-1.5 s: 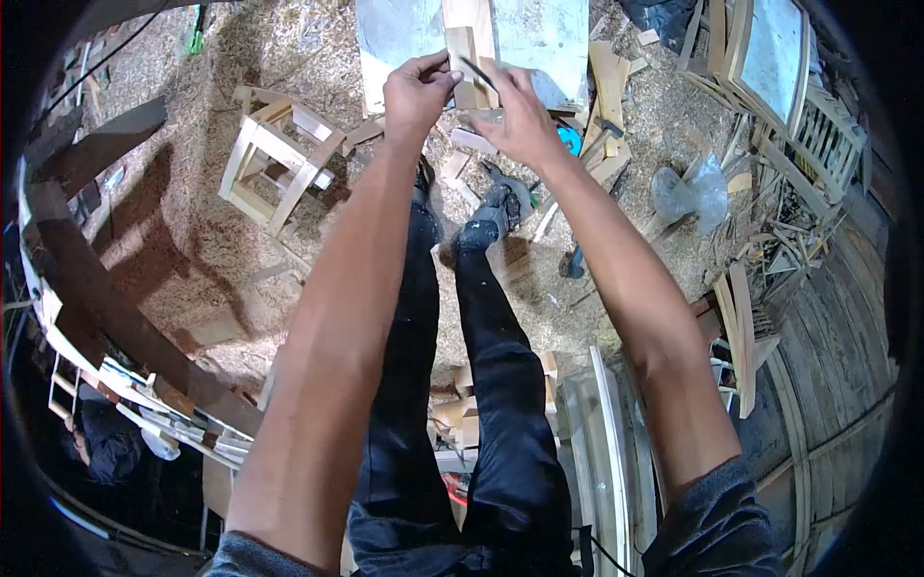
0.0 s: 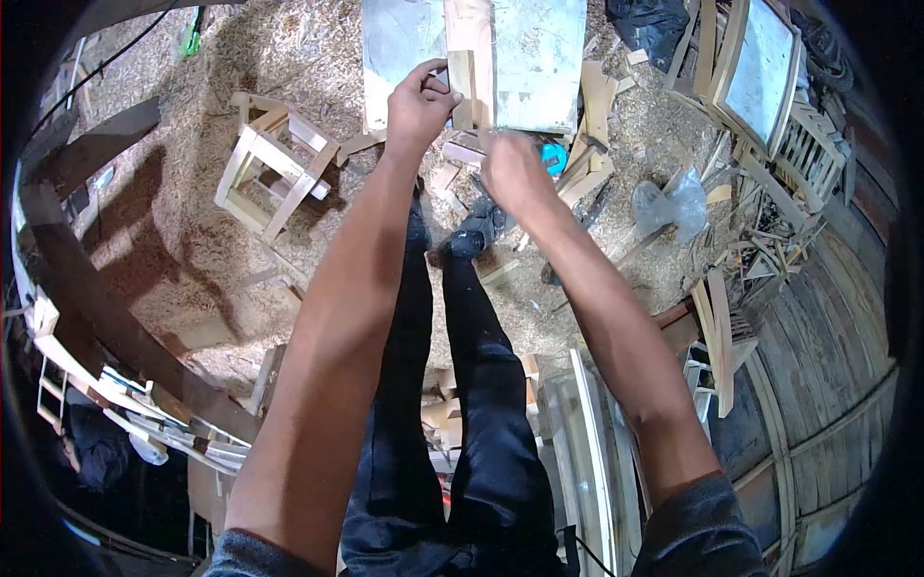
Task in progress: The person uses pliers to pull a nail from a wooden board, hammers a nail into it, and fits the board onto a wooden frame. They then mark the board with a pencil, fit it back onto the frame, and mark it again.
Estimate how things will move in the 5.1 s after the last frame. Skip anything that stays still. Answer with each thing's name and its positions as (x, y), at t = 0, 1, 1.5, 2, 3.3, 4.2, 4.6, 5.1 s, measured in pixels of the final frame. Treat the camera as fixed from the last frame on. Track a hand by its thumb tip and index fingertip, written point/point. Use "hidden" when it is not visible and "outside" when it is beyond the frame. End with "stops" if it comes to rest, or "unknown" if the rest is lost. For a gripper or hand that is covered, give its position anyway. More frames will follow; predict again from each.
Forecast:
black pencil: (468, 149) (482, 48) (478, 43) (476, 30) (515, 29) (508, 72) (509, 81) (554, 81)
small narrow wood strip: (461, 89) (460, 86) (460, 87) (462, 87) (463, 87) (459, 87) (471, 88) (540, 76)
left hand: (459, 97)/(447, 68) (459, 97)/(444, 70) (463, 95)/(438, 70) (462, 106)/(439, 93) (459, 102)/(439, 94) (459, 102)/(447, 95) (458, 112)/(465, 100) (450, 98)/(452, 92)
right hand: (494, 160)/(488, 145) (459, 71)/(476, 70) (474, 60)/(485, 65) (488, 50)/(490, 35) (542, 27)/(534, 25) (494, 90)/(503, 88) (485, 105)/(508, 92) (532, 100)/(554, 95)

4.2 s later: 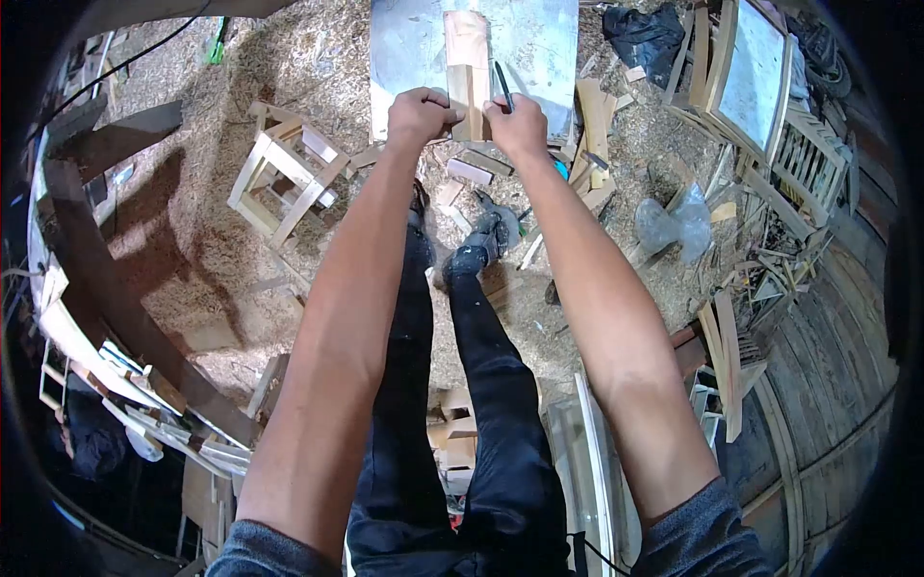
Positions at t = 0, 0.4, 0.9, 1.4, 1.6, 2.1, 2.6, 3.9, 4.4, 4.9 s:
black pencil: (504, 87) (505, 95) (548, 94) (507, 91) (512, 95) (501, 129) (532, 241) (536, 235) (549, 297) (385, 203)
wide pale wooden board: (472, 66) (472, 63) (478, 82) (476, 72) (481, 73) (446, 125) (342, 241) (418, 226) (491, 288) (378, 222)
small narrow wood strip: (459, 101) (469, 102) (535, 91) stops
left hand: (458, 115)/(447, 109) (457, 124)/(464, 113) (449, 110)/(452, 105) (461, 101)/(458, 90) (452, 99)/(451, 86) (447, 150)/(453, 144) (361, 263)/(360, 253) (427, 233)/(419, 212) (480, 305)/(483, 285) (236, 216)/(233, 209)
right hand: (490, 103)/(500, 102) (482, 117)/(505, 106) (527, 112)/(549, 108) (498, 120)/(519, 100) (495, 120)/(518, 105) (478, 144)/(481, 140) (517, 247)/(509, 252) (504, 236)/(505, 219) (503, 285)/(503, 279) (369, 219)/(377, 212)

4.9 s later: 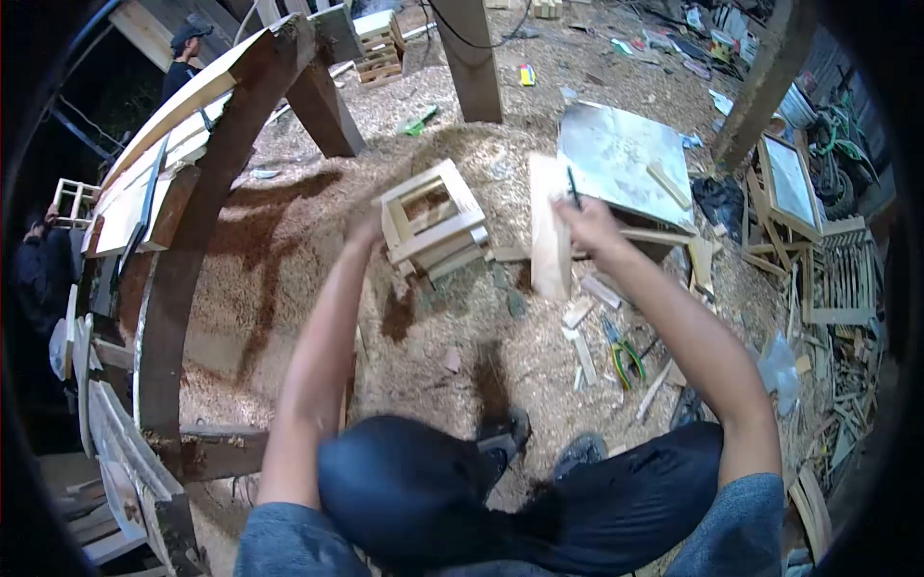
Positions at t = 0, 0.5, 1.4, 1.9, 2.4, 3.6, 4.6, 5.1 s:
black pencil: (573, 189) (518, 194) (581, 265) (581, 275) (593, 275) (633, 269) (632, 284) (626, 263)
wide pale wooden board: (549, 226) (502, 227) (551, 285) (550, 287) (557, 287) (611, 306) (612, 318) (611, 343)
house-shaped wooden frame: (433, 219) (438, 239) (482, 298) (473, 303) (481, 306) (491, 302) stops
left hand: (387, 197)/(375, 207) (419, 266)/(411, 274) (459, 347)/(454, 324) (511, 259)/(532, 221) (522, 262)/(552, 238) (550, 259)/(560, 245) (559, 264)/(551, 256) (497, 251)/(485, 242)
right hand: (553, 199)/(552, 216) (504, 201)/(500, 208) (569, 260)/(564, 271) (572, 266)/(564, 275) (577, 271)/(577, 289) (614, 278)/(621, 258) (614, 292)/(621, 274) (621, 295)/(590, 321)

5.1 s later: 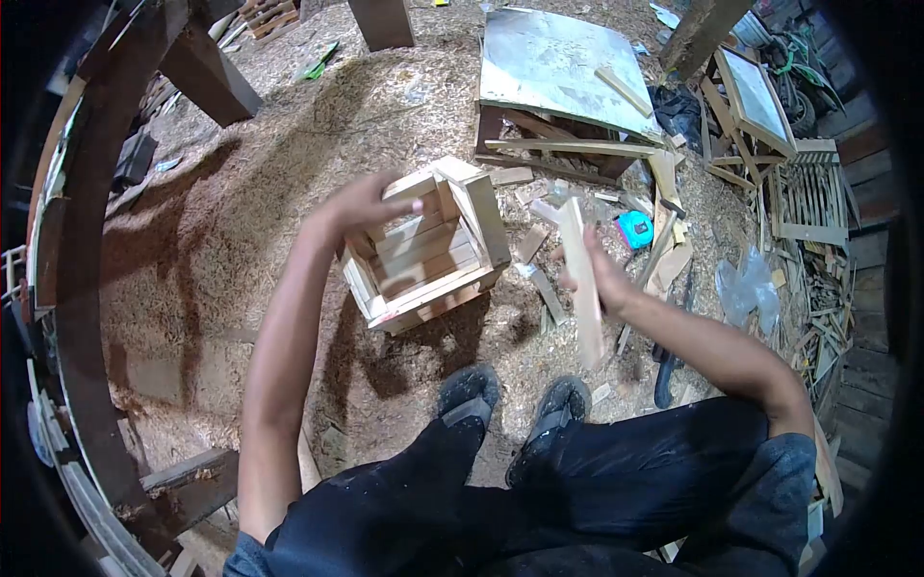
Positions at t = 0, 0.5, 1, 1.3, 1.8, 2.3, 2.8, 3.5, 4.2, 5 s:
black pencil: (589, 182) (578, 156) (566, 129) (494, 104) (482, 108) (480, 112) (529, 106) (496, 243) (572, 224) (586, 258)
wide pale wooden board: (582, 283) (553, 236) (556, 130) (485, 109) (471, 110) (467, 114) (520, 98) (500, 237) (477, 247) (527, 201)
house-shaped wooden frame: (423, 245) (454, 225) (463, 216) (448, 217) (448, 213) (446, 214) (446, 207) (446, 207) (446, 207) (448, 183)
left hand: (421, 189)/(404, 180) (411, 212)/(401, 242) (399, 189)/(372, 194) (439, 156)/(419, 118) (431, 148)/(419, 122) (430, 149)/(420, 123) (384, 169)/(366, 147) (462, 248)/(463, 236) (380, 242)/(393, 237) (438, 228)/(428, 210)
right hand: (588, 223)/(552, 256) (529, 203)/(523, 207) (537, 151)/(556, 126) (475, 138)/(477, 95) (466, 134)/(456, 99) (459, 142)/(455, 99) (481, 122)/(499, 95) (503, 286)/(515, 223) (547, 260)/(550, 255) (560, 268)/(558, 255)

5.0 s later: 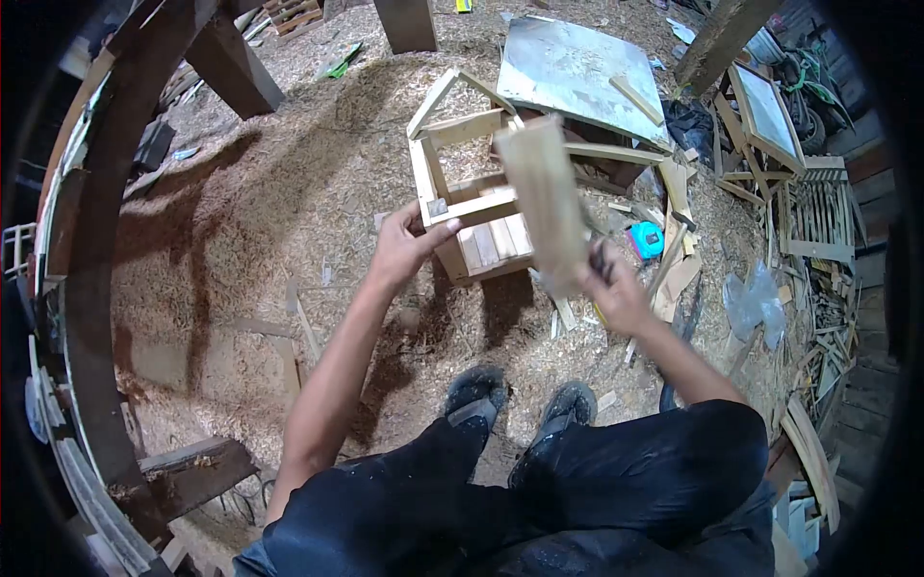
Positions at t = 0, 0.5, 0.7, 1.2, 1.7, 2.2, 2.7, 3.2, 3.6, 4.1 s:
black pencil: (601, 261) (532, 329) (531, 314) (557, 289) (570, 277) (586, 282) (578, 200) (578, 260) (640, 263) (608, 268)
wide pale wooden board: (546, 203) (470, 292) (463, 281) (494, 250) (495, 242) (513, 235) (528, 159) (536, 205) (607, 203) (571, 220)
house-shaped wooden frame: (474, 180) (463, 203) (464, 209) (452, 222) (459, 219) (451, 216) (461, 221) (446, 235) (488, 237) (492, 232)
left hand: (459, 225)/(448, 209) (396, 192)/(410, 206) (401, 194)/(415, 212) (403, 220)/(415, 226) (402, 220)/(410, 229) (396, 215)/(408, 223) (391, 220)/(408, 230) (370, 233)/(407, 229) (392, 238)/(425, 227) (403, 239)/(427, 239)
right hand: (575, 269)/(574, 257) (510, 338)/(511, 330) (506, 324)/(505, 317) (532, 296)/(532, 287) (540, 281)/(541, 278) (553, 281)/(548, 278) (562, 203)/(552, 208) (559, 256)/(546, 258) (623, 256)/(612, 259) (593, 263)/(581, 270)

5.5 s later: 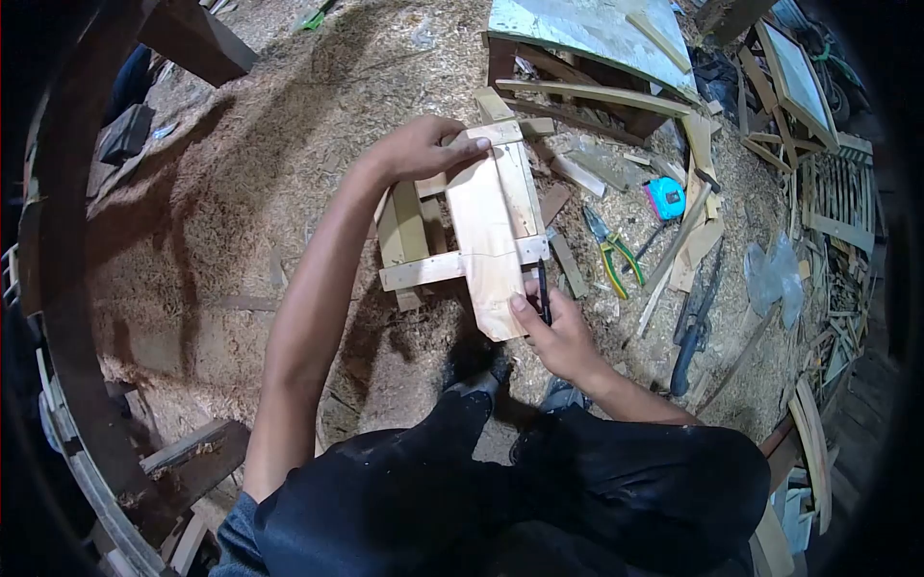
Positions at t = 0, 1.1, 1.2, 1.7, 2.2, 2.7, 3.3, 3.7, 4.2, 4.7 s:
black pencil: (544, 291) (631, 239) (640, 225) (624, 235) (625, 229) (620, 222) (629, 216) (630, 228) (626, 224) (631, 149)
wide pale wooden board: (485, 242) (531, 214) (539, 213) (516, 221) (516, 223) (522, 219) (507, 214) (506, 216) (519, 216) (524, 216)
house-shaped wooden frame: (450, 216) (479, 213) (488, 222) (481, 236) (477, 236) (483, 226) (475, 227) (473, 225) (478, 219) (476, 217)
left hand: (491, 143)/(460, 157) (452, 155)/(455, 160) (456, 169)/(458, 172) (467, 193)/(465, 182) (463, 199)/(458, 194) (507, 255)/(520, 187) (426, 183)/(417, 169) (447, 200)/(429, 176) (493, 247)/(508, 187) (495, 244)/(515, 199)
right hand: (513, 299)/(511, 302) (594, 236)/(586, 244) (606, 218)/(597, 228) (582, 222)/(579, 229) (583, 218)/(582, 227) (577, 214)/(578, 221) (580, 208)/(581, 219) (583, 214)/(585, 223) (579, 211)/(582, 219) (646, 159)/(637, 138)

